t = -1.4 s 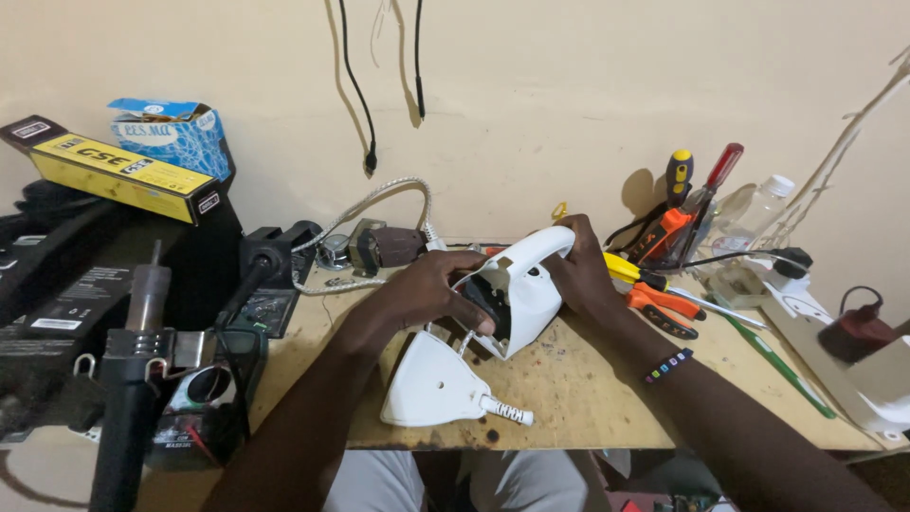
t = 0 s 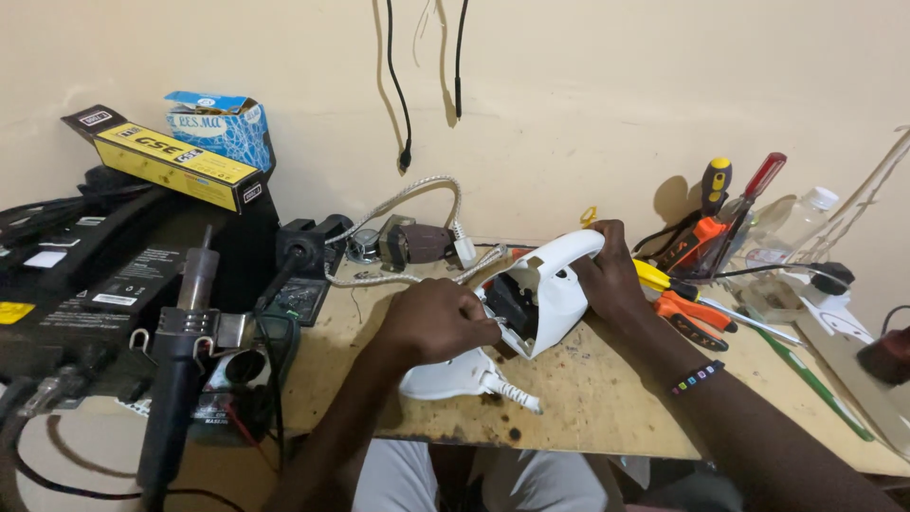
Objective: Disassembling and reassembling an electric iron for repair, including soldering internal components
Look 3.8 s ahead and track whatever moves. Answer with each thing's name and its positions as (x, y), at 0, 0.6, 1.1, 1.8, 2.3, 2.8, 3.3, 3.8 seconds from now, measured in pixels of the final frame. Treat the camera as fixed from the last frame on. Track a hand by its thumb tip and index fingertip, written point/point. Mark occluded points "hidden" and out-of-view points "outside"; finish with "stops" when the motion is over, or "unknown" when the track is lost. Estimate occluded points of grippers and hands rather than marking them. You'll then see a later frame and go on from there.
white plastic iron rear cover: (448, 374) (395, 357) (398, 343) (415, 363) (421, 387) (410, 372) (403, 340) (400, 345)
braided white power cord: (462, 277) (452, 289) (442, 283) (452, 288) (455, 281) (459, 285) (445, 271) (454, 268)
left hand: (497, 334)/(485, 340) (439, 305)/(444, 303) (430, 295)/(419, 307) (451, 334)/(431, 324) (479, 364)/(460, 354) (458, 307)/(461, 307) (457, 267)/(458, 251) (460, 288)/(456, 255)
right hand: (574, 247)/(591, 234) (573, 246)/(590, 234) (575, 247)/(591, 233) (572, 248)/(588, 235) (570, 246)/(588, 234) (569, 251)/(585, 239) (595, 235)/(570, 186) (470, 252)/(422, 214)

